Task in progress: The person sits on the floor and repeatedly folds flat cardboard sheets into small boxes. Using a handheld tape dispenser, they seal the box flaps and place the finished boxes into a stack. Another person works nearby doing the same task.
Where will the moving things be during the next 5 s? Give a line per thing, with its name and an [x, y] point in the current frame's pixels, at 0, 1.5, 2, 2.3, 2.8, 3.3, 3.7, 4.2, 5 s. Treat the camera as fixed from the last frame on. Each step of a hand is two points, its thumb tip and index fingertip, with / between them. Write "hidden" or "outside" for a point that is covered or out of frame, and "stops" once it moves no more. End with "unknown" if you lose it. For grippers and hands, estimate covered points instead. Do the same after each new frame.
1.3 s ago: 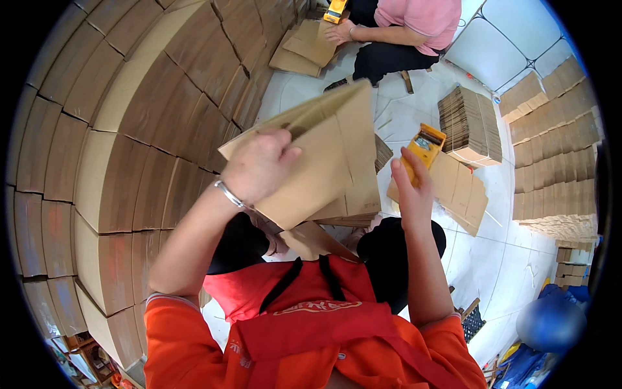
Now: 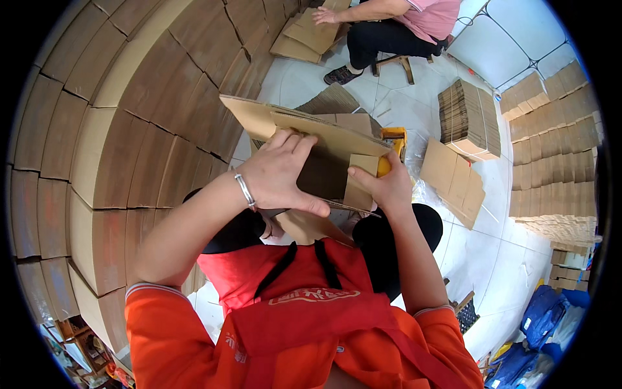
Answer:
yellow tape dispenser: [391, 154] [406, 114] [424, 154] [457, 140] [358, 159] [364, 170] [369, 176] [360, 176] [279, 149]
small cardboard box: [326, 175] [320, 167] [329, 168] [324, 169] [311, 176] [284, 181] [284, 181] [284, 181] [316, 174]
small cardboard box: [282, 117] [330, 94] [362, 106] [328, 106] stops
left hand: [320, 203]/[311, 133] [304, 149]/[312, 126] [298, 149]/[308, 131] [294, 147]/[305, 132] [303, 151]/[306, 135] [309, 139]/[316, 143] [309, 149]/[320, 150] [312, 153]/[317, 154] [290, 151]/[294, 154]
right hand: [352, 172]/[383, 156] [398, 113]/[396, 116] [422, 129]/[420, 129] [463, 141]/[473, 131] [391, 180]/[382, 149] [398, 198]/[388, 156] [400, 208]/[393, 166] [388, 211]/[385, 163] [283, 160]/[293, 141]

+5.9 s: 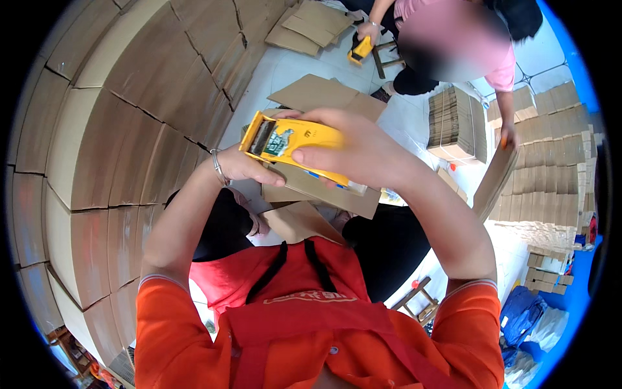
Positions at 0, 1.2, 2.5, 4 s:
yellow tape dispenser: [294, 148] [435, 215] [413, 139] [429, 160]
small cardboard box: [326, 180] [313, 163] outside outside
small cardboard box: [326, 99] [326, 99] [326, 99] [352, 56]
left hand: [284, 185]/[297, 117] [335, 213]/[381, 193] outside [284, 96]/[281, 89]
right hand: [297, 157]/[304, 129] [444, 230]/[437, 202] [433, 144]/[424, 141] [440, 147]/[431, 141]

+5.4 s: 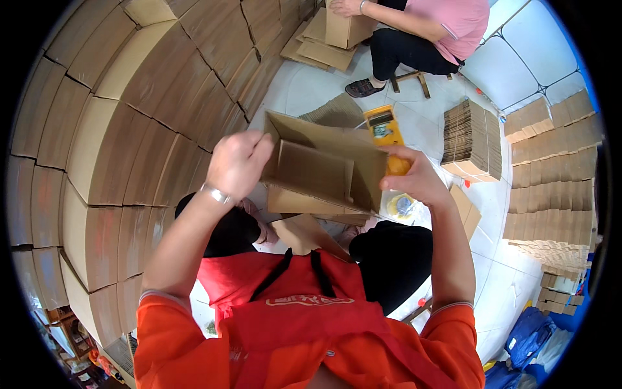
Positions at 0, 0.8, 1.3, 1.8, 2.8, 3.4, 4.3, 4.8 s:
yellow tape dispenser: [389, 144] [390, 146] [393, 150] [347, 161] [276, 130] [288, 133] [405, 212] [375, 212]
small cardboard box: [324, 165] [320, 146] [322, 160] [314, 165] [316, 168] [306, 167] [319, 159] [317, 152]
left hand: [270, 139]/[256, 154] [292, 140]/[283, 86] [294, 145]/[300, 130] [286, 147]/[293, 140] [261, 135]/[263, 138] [268, 153]/[288, 132] [267, 161]/[291, 103] [319, 204]/[362, 196]
right hand: [377, 185]/[378, 152] [365, 157]/[375, 152] [362, 165]/[378, 153] [370, 191]/[371, 148] [269, 123]/[293, 117] [285, 129]/[302, 116] [413, 221]/[404, 198] [373, 220]/[376, 198]

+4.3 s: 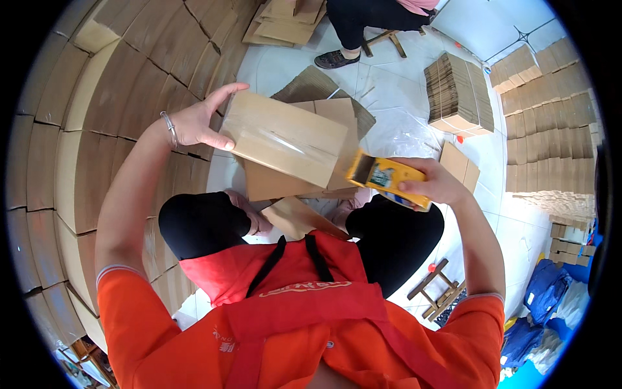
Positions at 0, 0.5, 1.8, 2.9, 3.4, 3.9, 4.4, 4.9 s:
yellow tape dispenser: [391, 180] [358, 184] [377, 151] [404, 159] [385, 133] [377, 115] [369, 132] [392, 125]
small cardboard box: [284, 138] [282, 129] [66, 76] [71, 85] stops
small cardboard box: [296, 180] [296, 180] [296, 180] [293, 148] [315, 149] [298, 142] [301, 142] [301, 149]
left hand: [231, 152]/[248, 87] [294, 185]/[337, 170] [94, 93]/[69, 61] [269, 146]/[256, 127] [290, 168]/[280, 166] [268, 123]/[251, 134] [288, 142]/[255, 103] [286, 139]/[269, 113]
right hand: [400, 188]/[388, 165] [356, 193]/[357, 169] [386, 155]/[385, 131] [420, 153]/[416, 137] [373, 112]/[371, 112] [342, 154]/[364, 127] [361, 126]/[363, 129] [396, 119]/[409, 105]

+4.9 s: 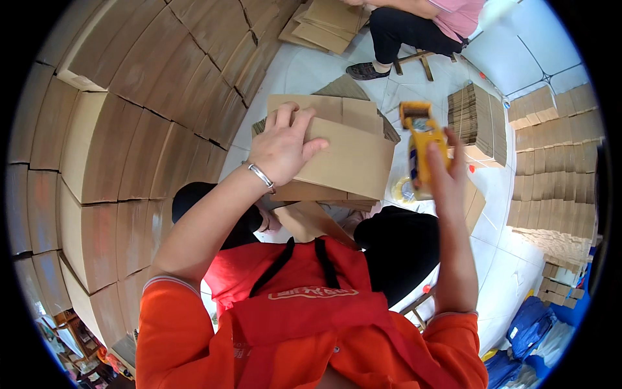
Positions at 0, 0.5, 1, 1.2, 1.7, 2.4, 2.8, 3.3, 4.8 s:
yellow tape dispenser: [424, 148] [397, 161] [377, 156] [316, 136] [309, 137] [426, 177] [404, 179] [406, 172] [407, 175]
small cardboard box: [335, 156] [330, 154] [312, 167] [312, 167] [332, 165] [338, 153] [353, 155] [318, 133] [77, 141]
small cardboard box: [321, 109] [321, 109] [321, 109] [321, 109] [321, 109] [321, 109] [321, 109] [321, 109] [314, 139]
left hand: [322, 143]/[308, 114] [310, 117]/[298, 95] [305, 125]/[309, 124] [237, 108]/[240, 112] [289, 166]/[286, 139] [285, 180]/[287, 110] [297, 181]/[335, 126] [349, 196]/[350, 185] [281, 133]/[279, 90]
right hand: [431, 143]/[441, 131] [428, 187]/[414, 149] [405, 179]/[393, 136] [335, 147]/[331, 122] [316, 138]/[317, 123] [444, 192]/[430, 164] [412, 187]/[404, 169] [410, 186]/[414, 167] [433, 170]/[423, 164]

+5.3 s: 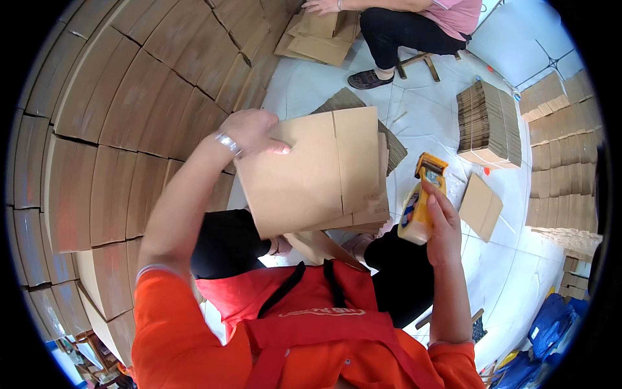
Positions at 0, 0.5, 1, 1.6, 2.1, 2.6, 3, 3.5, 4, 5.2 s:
yellow tape dispenser: [422, 199] [415, 178] [411, 159] [393, 161] [432, 126] [378, 165] [371, 167] [284, 140] [292, 140] [397, 186]
small cardboard box: [311, 170] [355, 177] [334, 161] [331, 155] [335, 162] [319, 169] [319, 169] [335, 171] [338, 176] [314, 158]
left hand: [286, 153]/[269, 136] [326, 223]/[314, 205] [298, 143]/[279, 152] [296, 121]/[278, 105] [298, 123]/[293, 121] [298, 120]/[291, 111] [312, 142]/[322, 140] [278, 143]/[281, 148] [283, 178]/[290, 156] [322, 213]/[373, 166]
right hand: [435, 195]/[424, 182] [410, 162]/[411, 150] [374, 188]/[397, 158] [384, 141]/[385, 144] [448, 140]/[447, 116] [411, 188]/[396, 147] [402, 191]/[389, 146] [274, 131]/[297, 128] [284, 138]/[306, 131] [403, 195]/[398, 180]

